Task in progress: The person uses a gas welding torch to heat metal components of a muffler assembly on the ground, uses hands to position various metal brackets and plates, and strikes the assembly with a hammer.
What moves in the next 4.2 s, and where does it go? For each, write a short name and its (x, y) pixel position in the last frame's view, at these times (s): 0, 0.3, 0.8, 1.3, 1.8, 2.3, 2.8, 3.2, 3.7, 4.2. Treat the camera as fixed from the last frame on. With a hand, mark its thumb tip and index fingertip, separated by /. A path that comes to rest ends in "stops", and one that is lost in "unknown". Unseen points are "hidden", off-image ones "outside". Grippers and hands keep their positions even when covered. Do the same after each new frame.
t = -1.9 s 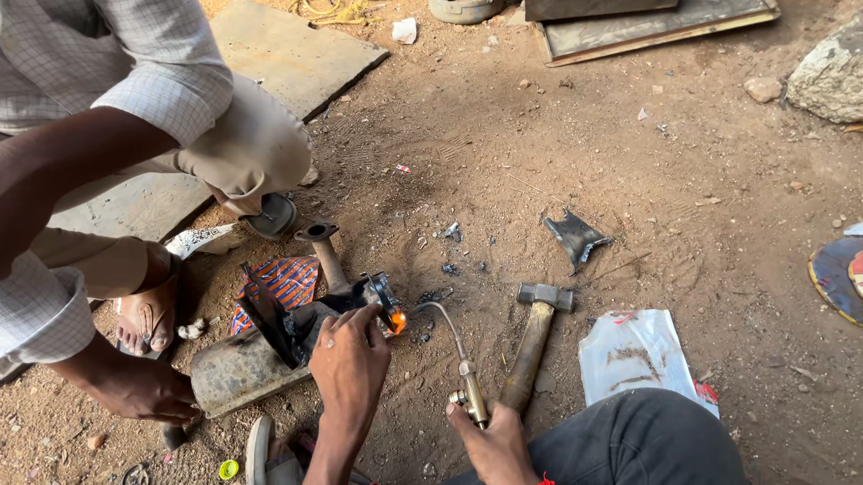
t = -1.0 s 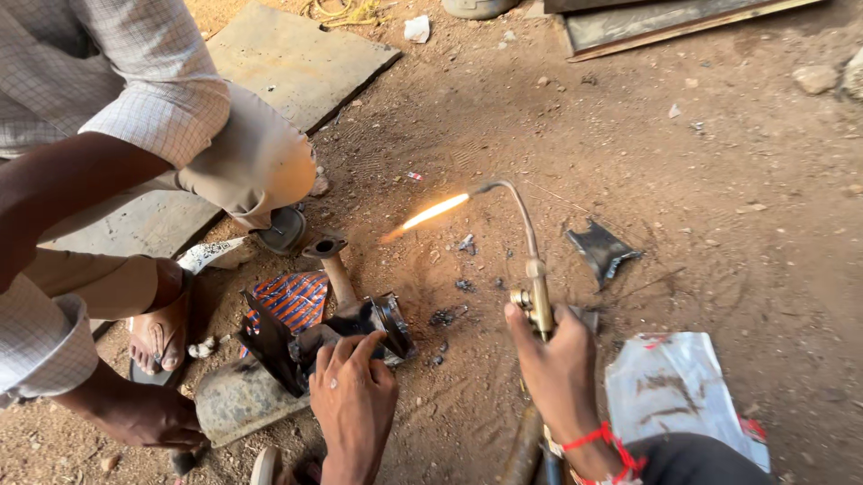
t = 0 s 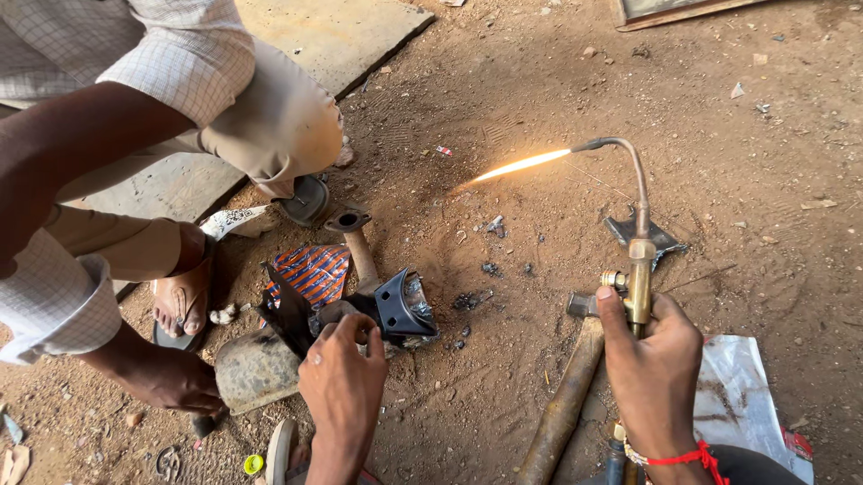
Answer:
brass gas welding torch: (641, 249) (722, 240) (789, 238) (797, 238) (787, 242) (792, 238) (801, 239) outside outside outside
dark metal bracket with two holes: (401, 306) (403, 311) (420, 315) (420, 315) (420, 315) (420, 315) (420, 315) (420, 315) (420, 315) (494, 216)
left hand: (374, 329)/(365, 326) (373, 329)/(362, 329) (384, 359)/(377, 358) (404, 343)/(401, 334) (405, 342)/(404, 335) (425, 353)/(419, 339) (412, 301)/(407, 293) (430, 205)/(432, 198) (447, 210)/(459, 205) (425, 203)/(423, 199)
right hand: (602, 294)/(613, 316) (668, 281)/(675, 293) (722, 279)/(729, 304) (726, 281)/(732, 297) (718, 285)/(728, 301) (726, 282)/(733, 300) (735, 280)/(738, 304) (855, 279)/(843, 308) (828, 286)/(817, 303) (824, 285)/(811, 301)

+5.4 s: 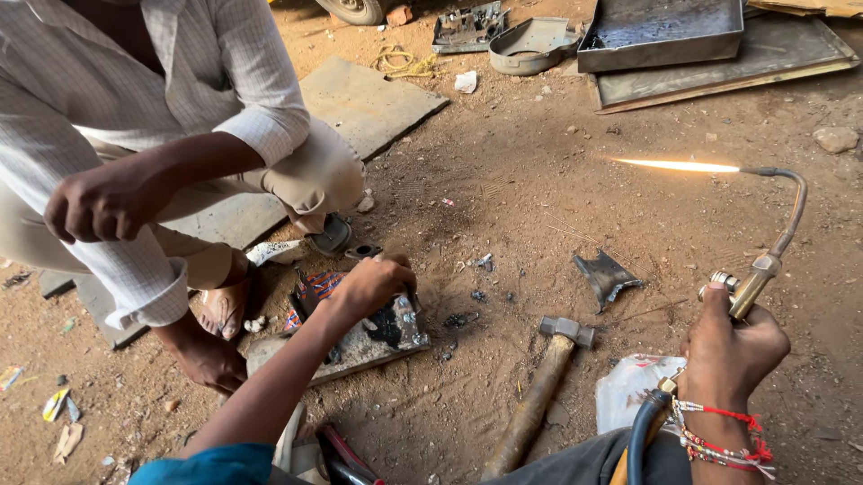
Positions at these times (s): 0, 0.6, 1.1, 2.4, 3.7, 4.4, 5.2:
brass gas welding torch: (766, 265) (760, 263) (753, 261) (747, 260) (737, 254) stops
dark metal bracket with two holes: (406, 286) (406, 311) (404, 309) (402, 314) (400, 304) stops
left hand: (409, 285)/(415, 290) (399, 289)/(412, 294) (405, 285)/(413, 290) (386, 296)/(404, 296) (393, 289)/(391, 277) (395, 307)/(391, 301) (402, 318)/(398, 316)
right hand: (712, 281)/(709, 305) (708, 280)/(707, 306) (702, 279)/(704, 303) (699, 278)/(700, 304) (690, 278)/(691, 298) stops

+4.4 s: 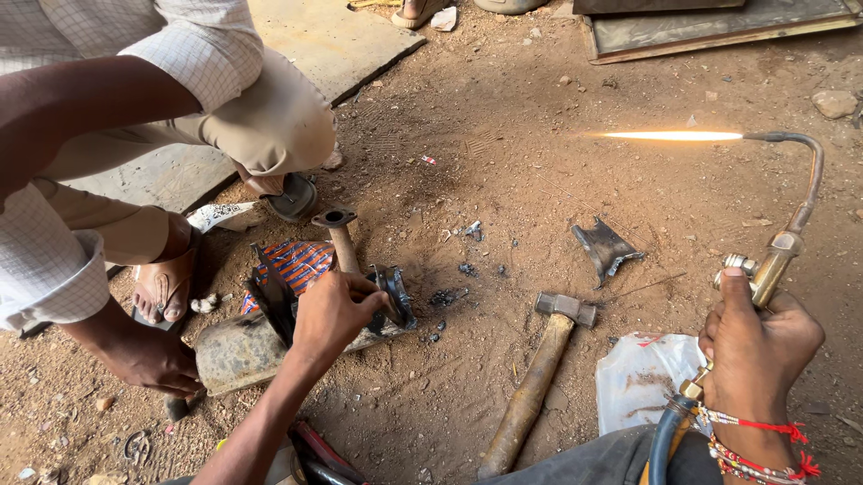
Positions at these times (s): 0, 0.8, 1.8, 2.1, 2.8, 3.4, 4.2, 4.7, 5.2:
brass gas welding torch: (786, 244) (785, 243) (776, 241) (762, 240) (582, 219) (546, 240) (531, 250) (542, 250) (493, 275)
left hand: (380, 298)/(374, 291) (388, 311)/(383, 308) (389, 308)/(386, 306) (396, 307)/(386, 300) (387, 321)/(385, 310) (389, 313)/(386, 307) stops
right hand: (726, 269)/(723, 287) (726, 269)/(723, 289) (719, 269)/(716, 287) (702, 269)/(701, 285) (550, 249)/(565, 274) (522, 272)/(542, 289) (515, 279)/(523, 280) (523, 281)/(530, 278) (485, 311)/(490, 312)

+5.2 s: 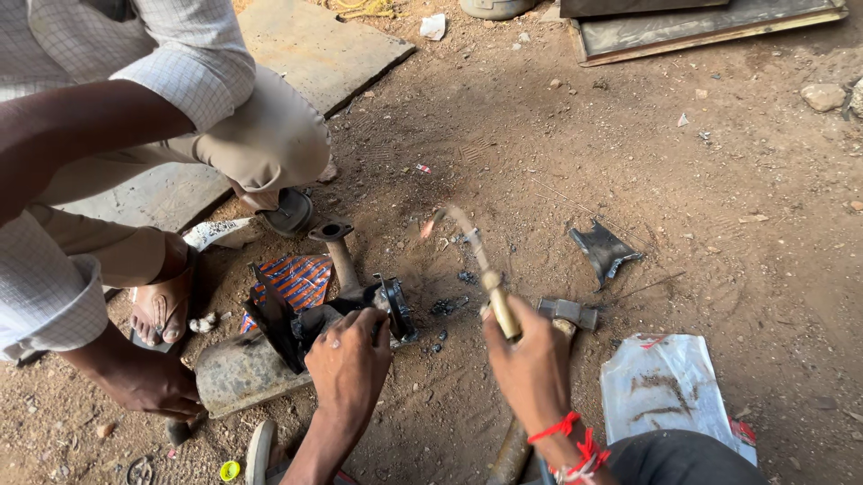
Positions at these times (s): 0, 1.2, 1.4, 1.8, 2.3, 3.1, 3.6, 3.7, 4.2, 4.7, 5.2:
brass gas welding torch: (492, 282) (453, 319) (452, 318) (450, 319) stops
left hand: (383, 325)/(380, 317) (381, 323)/(381, 317) (380, 322)/(380, 317) (378, 321)/(380, 315) (377, 320)/(380, 315) (377, 317)/(377, 313) (380, 319)/(375, 306) (381, 320)/(375, 302) (379, 326)/(369, 274) stops
right hand: (485, 319)/(491, 319) (450, 359)/(477, 361) stops

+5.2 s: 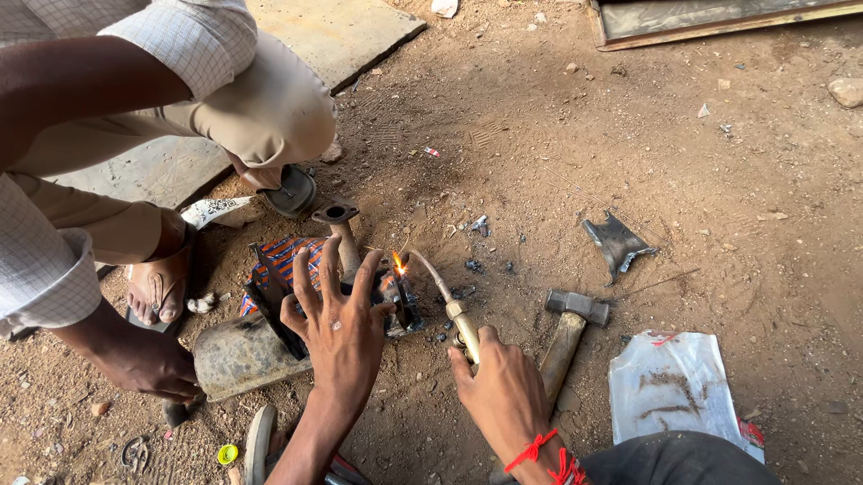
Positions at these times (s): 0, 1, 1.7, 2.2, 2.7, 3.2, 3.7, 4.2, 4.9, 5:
left hand: (381, 313)/(377, 257) (385, 312)/(384, 302) (372, 335)/(384, 307) (374, 333)/(385, 308) (376, 328)/(383, 308) (376, 329)/(387, 304) (377, 327)/(388, 307) stops
right hand: (454, 349)/(480, 356) (451, 350)/(476, 358) (450, 351)/(475, 357) (463, 349)/(470, 328) (456, 351)/(464, 349) stops

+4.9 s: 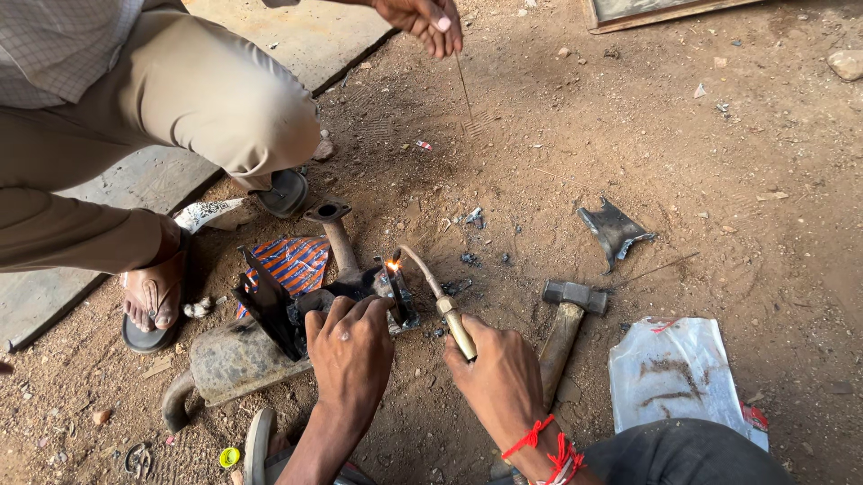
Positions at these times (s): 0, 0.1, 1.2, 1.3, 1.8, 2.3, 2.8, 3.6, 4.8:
brass gas welding torch: (445, 306) (445, 306) (444, 306) (444, 305) (445, 305) (443, 305) (442, 304) (442, 306) (620, 231)
thin filler rod: (462, 84) (462, 84) (462, 84) (462, 84) (462, 84) (462, 84) (462, 84) (462, 84) (392, 163)
left hand: (375, 317)/(385, 304) (374, 319)/(384, 303) (373, 320)/(384, 314) (374, 318)/(385, 314) (374, 318)/(384, 312) (373, 322)/(385, 309) (371, 320)/(385, 307) (372, 313)/(382, 304) (421, 183)/(418, 173)
right hand: (447, 340)/(457, 340) (448, 340)/(457, 341) (446, 340)/(456, 341) (447, 341)/(457, 344) (446, 340)/(459, 344) (446, 340)/(457, 344) (445, 339)/(455, 342) (445, 340)/(457, 343) (599, 272)/(613, 259)

